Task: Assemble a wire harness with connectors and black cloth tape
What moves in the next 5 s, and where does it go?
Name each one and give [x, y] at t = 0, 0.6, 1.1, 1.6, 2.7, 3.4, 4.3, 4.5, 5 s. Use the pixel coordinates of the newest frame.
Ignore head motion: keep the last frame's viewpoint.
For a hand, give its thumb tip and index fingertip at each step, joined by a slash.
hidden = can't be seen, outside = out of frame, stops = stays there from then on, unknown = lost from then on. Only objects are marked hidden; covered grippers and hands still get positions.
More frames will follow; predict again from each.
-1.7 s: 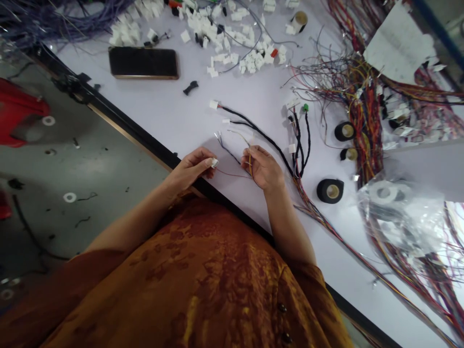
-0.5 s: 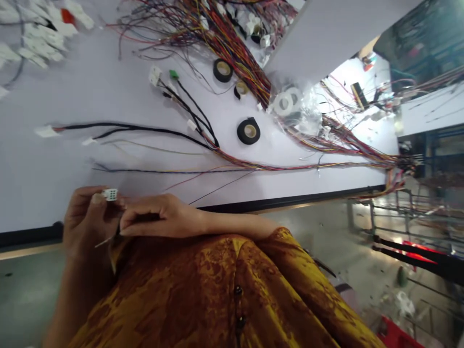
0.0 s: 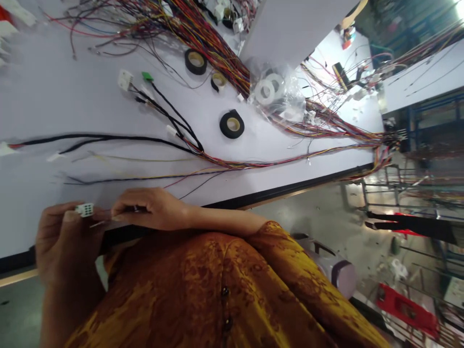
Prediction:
white plastic connector: [83, 208] [85, 207] [59, 206] [57, 206] [76, 209] [72, 210] [72, 209] [73, 210] [65, 207]
branched wire harness: [203, 157] [202, 159] [175, 167] [180, 166] [177, 168] [193, 160] [188, 162] [190, 162] [170, 171]
right hand: [122, 227]/[111, 228] [90, 201]/[99, 204] [80, 200]/[95, 201] [85, 203]/[96, 204] [93, 206]/[104, 210] [107, 147]/[109, 154] [84, 175]/[90, 172] [83, 183]/[89, 185] [78, 194]/[91, 193]

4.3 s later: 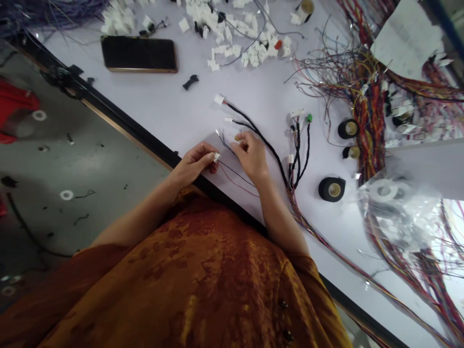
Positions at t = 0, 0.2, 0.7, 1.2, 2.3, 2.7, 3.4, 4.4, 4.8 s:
white plastic connector: [216, 157] [216, 158] [217, 154] [220, 154] [221, 156] [224, 160] [223, 158] [222, 158] [224, 162]
left hand: [215, 155]/[216, 156] [216, 154]/[216, 156] [217, 150]/[217, 153] [221, 151]/[218, 152] [224, 157]/[222, 155] [227, 159]/[223, 158] [226, 155]/[221, 160] [224, 151]/[220, 157] [228, 158]/[223, 161]
right hand: [232, 143]/[236, 144] [224, 144]/[226, 148] [228, 153]/[231, 157] [227, 160]/[229, 163] [228, 163]/[228, 171] [227, 163]/[229, 170] [231, 160]/[232, 167] [232, 166]/[232, 173] [228, 168]/[227, 176]

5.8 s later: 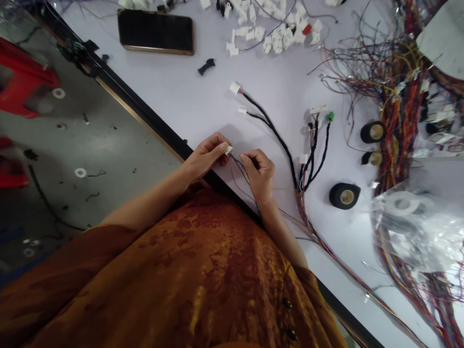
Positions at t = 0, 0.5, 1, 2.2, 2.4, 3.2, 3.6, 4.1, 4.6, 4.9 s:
white plastic connector: [228, 150] [230, 150] [234, 156] [224, 158] [222, 154] [227, 154] [230, 158] stops
left hand: [230, 144]/[228, 149] [232, 146]/[229, 150] [237, 153]/[232, 156] [225, 156]/[223, 158] [223, 148]/[221, 154] [230, 150]/[226, 154] [234, 154]/[229, 157] stops
right hand: [243, 156]/[241, 160] [241, 157]/[240, 163] [238, 159]/[237, 166] [233, 148]/[233, 152] [236, 147]/[236, 150] [235, 157]/[238, 165] [233, 157]/[236, 164] [236, 160]/[238, 167] stops

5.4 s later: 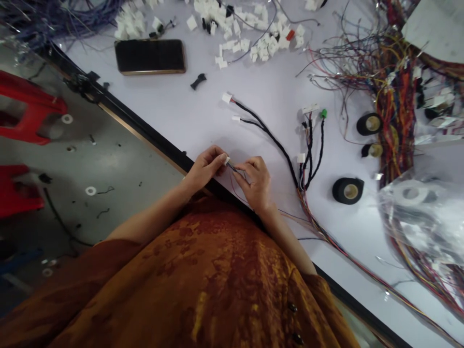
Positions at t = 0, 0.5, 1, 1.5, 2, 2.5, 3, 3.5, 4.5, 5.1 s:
white plastic connector: [226, 160] [226, 164] [231, 148] [233, 143] [238, 135] [245, 130] [246, 128] [243, 140] [255, 130] [252, 167]
branched wire harness: [300, 190] [303, 194] [306, 192] [304, 191] [309, 192] [306, 181] [313, 188] [318, 187] [318, 192] [322, 194]
large black cloth tape roll: [348, 190] [348, 190] [348, 190] [348, 190] [350, 190] [282, 151] [258, 153] [277, 140] [284, 180] [285, 167]
left hand: [229, 155]/[225, 161] [226, 157]/[223, 162] [235, 145]/[230, 145] [246, 151]/[241, 151] [251, 145]/[245, 144] [257, 140]/[252, 141] [259, 137]/[256, 140] [255, 149]/[253, 148] [274, 143]/[269, 140] [276, 172]/[270, 169]
right hand: [235, 171]/[233, 169] [236, 171]/[237, 176] [236, 155]/[234, 157] [243, 156]/[240, 157] [355, 194]/[362, 197] [288, 136]/[282, 134] [245, 172]/[249, 158] [281, 142]/[278, 133] [291, 185]/[303, 165] unknown

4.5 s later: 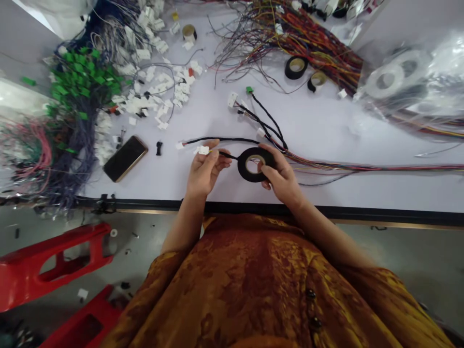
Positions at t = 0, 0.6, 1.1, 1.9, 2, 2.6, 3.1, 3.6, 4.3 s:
white plastic connector: [204, 151] [220, 175] [226, 178] [236, 200] [212, 182] [213, 185] [205, 171] [204, 184] [202, 169]
branched wire harness: [284, 153] [286, 153] [290, 150] [298, 153] [296, 152] [299, 153] [291, 151] [278, 153] [285, 153]
large black cloth tape roll: [255, 164] [250, 154] [246, 147] [269, 143] [271, 142] [273, 143] [269, 166] [262, 177] [261, 173]
left hand: [221, 148]/[221, 147] [238, 165]/[237, 166] [240, 165]/[237, 166] [261, 172]/[260, 172] [253, 163]/[251, 163] [257, 162]/[255, 161] [258, 160]/[253, 159] [259, 169]/[254, 171] [256, 158]/[255, 160]

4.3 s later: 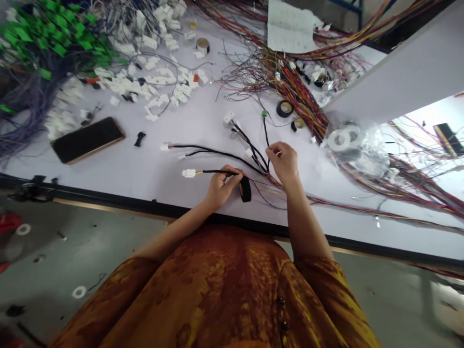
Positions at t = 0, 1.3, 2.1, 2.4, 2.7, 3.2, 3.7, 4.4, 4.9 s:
white plastic connector: [188, 173] [187, 166] [187, 168] [187, 168] [188, 170] [187, 172] [180, 177] [196, 201] [206, 208]
branched wire harness: [267, 175] [254, 171] [248, 169] [247, 170] [247, 171] [254, 179] [265, 180] [274, 177] [276, 180]
large black cloth tape roll: [245, 189] [240, 189] [239, 188] [238, 189] [239, 190] [238, 190] [241, 157] [269, 158] [251, 163]
left hand: [243, 174]/[241, 176] [235, 170]/[237, 173] [235, 174]/[231, 181] [236, 173]/[232, 183] [237, 175]/[232, 184] [238, 176]/[236, 178] [242, 175]/[240, 176] [252, 178]/[251, 176] [260, 183]/[259, 181]
right hand: [267, 151]/[266, 151] [233, 167]/[229, 161] [196, 169]/[206, 169] [196, 169]/[202, 176] [198, 170]/[200, 177] [221, 158]/[226, 166] [241, 153]/[239, 146] [263, 163]/[264, 151] [259, 156]/[262, 146]

